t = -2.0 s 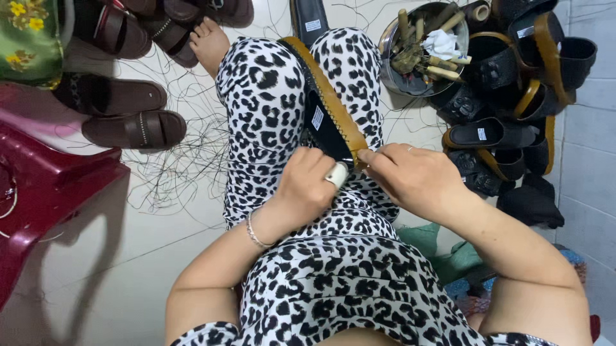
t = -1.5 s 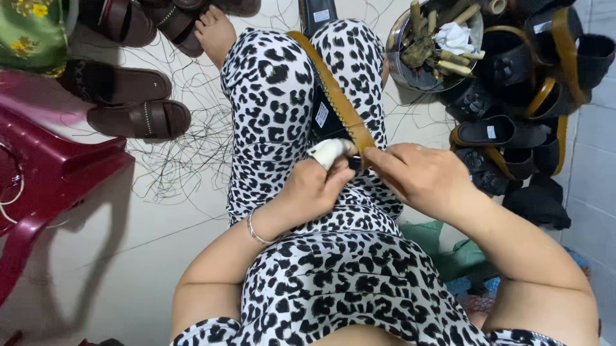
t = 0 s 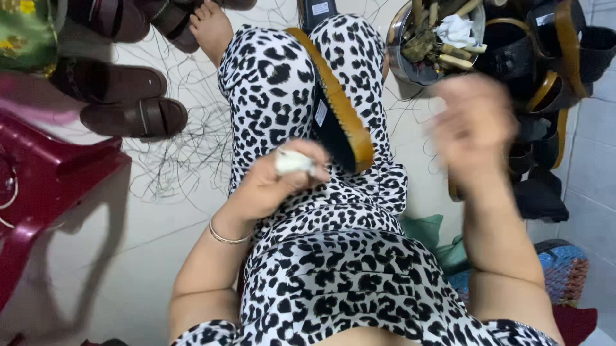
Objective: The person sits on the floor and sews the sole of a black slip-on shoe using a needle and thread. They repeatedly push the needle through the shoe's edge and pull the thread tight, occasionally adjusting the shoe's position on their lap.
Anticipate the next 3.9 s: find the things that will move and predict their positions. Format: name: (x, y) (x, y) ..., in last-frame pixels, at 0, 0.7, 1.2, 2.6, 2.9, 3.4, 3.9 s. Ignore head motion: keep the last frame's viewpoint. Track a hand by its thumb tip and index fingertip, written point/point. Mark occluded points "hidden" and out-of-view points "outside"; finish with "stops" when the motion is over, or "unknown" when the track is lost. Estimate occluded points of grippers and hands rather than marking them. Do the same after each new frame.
wooden-handled stitching needle (awl): hidden hidden (401, 161) (373, 151) (369, 153) (387, 152) (404, 150)
black sewing thread: hidden hidden (286, 151) hidden hidden hidden (378, 151)
left hand: (305, 178)/(325, 167) (262, 123)/(277, 115) (155, 123)/(160, 136) (344, 168)/(334, 158) (344, 160)/(348, 150) (352, 161)/(355, 138) (353, 151)/(344, 153)
right hand: (441, 112)/(440, 91) (414, 112)/(403, 153) (407, 168)/(381, 146) (371, 152)/(375, 136) (369, 152)/(366, 141) (410, 158)/(371, 131) (391, 154)/(375, 145)

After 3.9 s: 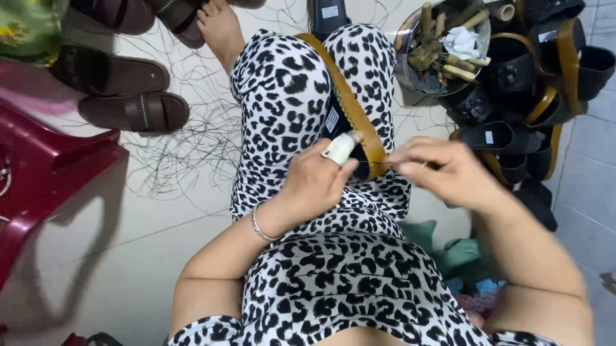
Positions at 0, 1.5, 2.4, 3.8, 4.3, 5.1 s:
wooden-handled stitching needle (awl): (408, 163) (539, 90) (398, 169) (437, 149) (384, 182) (382, 181)
left hand: (359, 163)/(349, 163) (324, 207)/(313, 219) (288, 133)/(302, 126) (166, 140)/(153, 168) (366, 202)/(355, 139) (373, 190)/(362, 137)
right hand: (395, 167)/(380, 157) (529, 70)/(536, 51) (405, 125)/(395, 161) (430, 129)/(461, 83) (394, 195)/(380, 176) (398, 191)/(376, 162)

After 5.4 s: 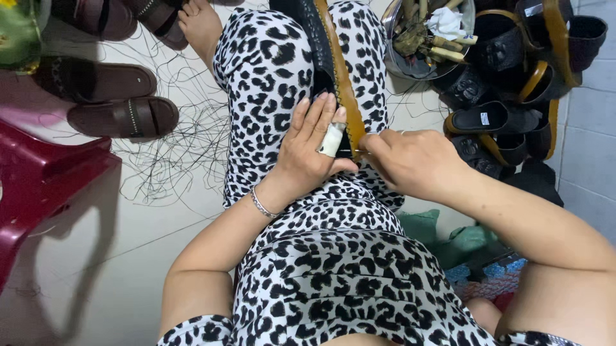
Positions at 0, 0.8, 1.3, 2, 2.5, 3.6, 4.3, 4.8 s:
wooden-handled stitching needle (awl): (368, 155) (403, 165) (487, 129) (601, 81) hidden (388, 158) (374, 154) (364, 150)
black sewing thread: hidden hidden hidden hidden (206, 126) (270, 154) hidden hidden
left hand: (365, 168)/(347, 108) (360, 163)/(355, 154) (337, 151)/(342, 131) (308, 183)/(290, 197) (140, 99)/(172, 78) (157, 126)/(125, 129) (363, 166)/(339, 103) (341, 155)/(333, 148)
right hand: (368, 157)/(370, 142) (405, 174)/(379, 160) (386, 183)/(387, 200) (592, 56)/(586, 50) (379, 177)/(373, 176) (390, 166)/(366, 140) (407, 164)/(370, 134) (372, 151)/(378, 149)

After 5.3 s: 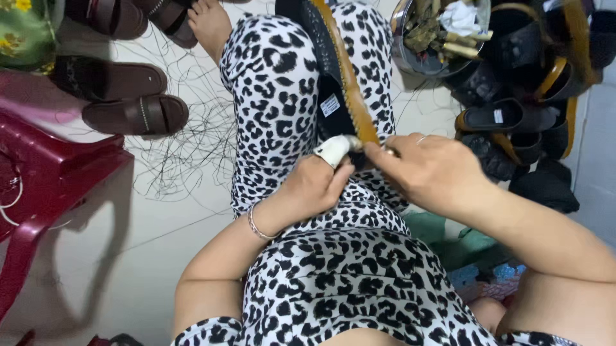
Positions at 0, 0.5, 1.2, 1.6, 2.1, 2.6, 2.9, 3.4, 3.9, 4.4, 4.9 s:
wooden-handled stitching needle (awl): (387, 152) (417, 161) (389, 173) (372, 180) (394, 156) (415, 134) (402, 172) (409, 136) (408, 153) (395, 151) (387, 150)
black sewing thread: hidden (376, 155) (369, 160) (329, 164) (338, 150) (347, 149) (364, 162) (307, 155) (272, 151) hidden hidden
left hand: (350, 163)/(355, 146) (356, 153)/(354, 118) (319, 147)/(319, 125) (330, 159)/(333, 140) (322, 157)/(327, 136) (268, 159)/(302, 157) (153, 110)/(185, 97) (280, 124)/(292, 110) (161, 121)/(159, 124) (371, 172)/(340, 111) (369, 168)/(346, 112)
right hand: (380, 160)/(374, 152) (403, 158)/(388, 160) (391, 164)/(396, 187) (346, 180)/(333, 177) (377, 141)/(372, 138) (388, 128)/(387, 97) (385, 169)/(373, 177) (389, 121)/(372, 142) (406, 162)/(377, 124) (397, 165)/(369, 143) (413, 153)/(382, 136)

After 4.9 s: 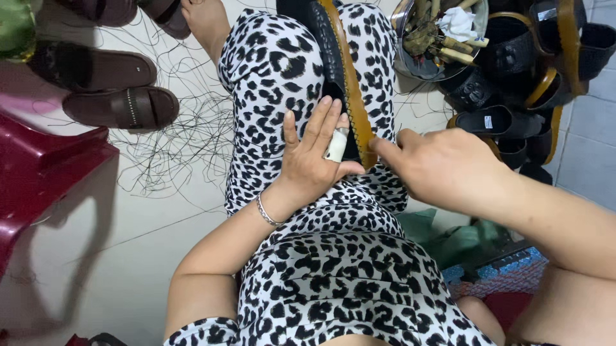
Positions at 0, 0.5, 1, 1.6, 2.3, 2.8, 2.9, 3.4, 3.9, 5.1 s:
black slip-on shoe with tan sole: (343, 79) (336, 83) (338, 83) (339, 87) (340, 94) (335, 92) (335, 92) (325, 98) (321, 97) (324, 102)
wooden-handled stitching needle (awl): (387, 157) (379, 157) (372, 156) hidden hidden (596, 135) (544, 132) (380, 188) (355, 189) (350, 177)
black sewing thread: hidden hidden hidden (368, 154) (426, 154) (222, 158) (201, 171) hidden hidden hidden
left hand: (368, 175)/(346, 117) (346, 176)/(335, 167) (343, 165)/(341, 154) (375, 178)/(350, 121) (382, 179)/(354, 152) (165, 155)/(173, 158) (80, 153)/(79, 157) (348, 206)/(308, 205) (343, 197)/(305, 203) (351, 204)/(311, 209)
right hand: (411, 160)/(381, 142) (375, 155)/(380, 151) (377, 159)/(370, 147) (409, 148)/(398, 116) (615, 150)/(594, 163) (611, 117)/(605, 107) (571, 115)/(584, 87) (371, 190)/(354, 173) (358, 188)/(338, 180) (345, 184)/(335, 170)

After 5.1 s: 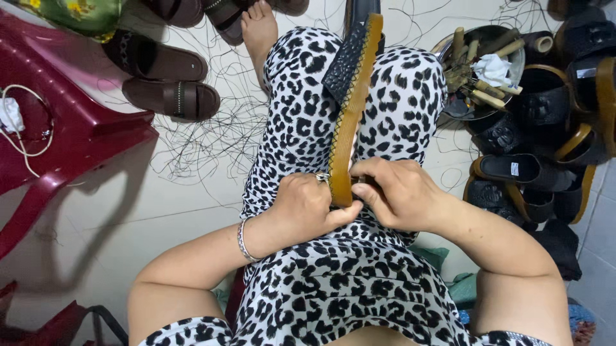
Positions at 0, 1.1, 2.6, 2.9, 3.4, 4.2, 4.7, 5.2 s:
black slip-on shoe with tan sole: (352, 108) (355, 112) (352, 111) (356, 109) (357, 113) (359, 107) (357, 113) (358, 92)
wooden-handled stitching needle (awl): (364, 180) (379, 188) (387, 176) (411, 204) (412, 196) (413, 181) (452, 195) (491, 208)
left hand: (361, 208)/(322, 207) (322, 195)/(327, 185) (367, 194)/(336, 130) (367, 194)/(347, 134) (370, 201)/(346, 138) (374, 199)/(350, 134) (366, 196)/(351, 135) (375, 188)/(371, 187)
right hand: (358, 185)/(351, 170) (368, 191)/(361, 163) (400, 175)/(385, 150) (428, 189)/(406, 190) outside (403, 181)/(405, 155) (433, 220)/(413, 245) (527, 170)/(513, 165)

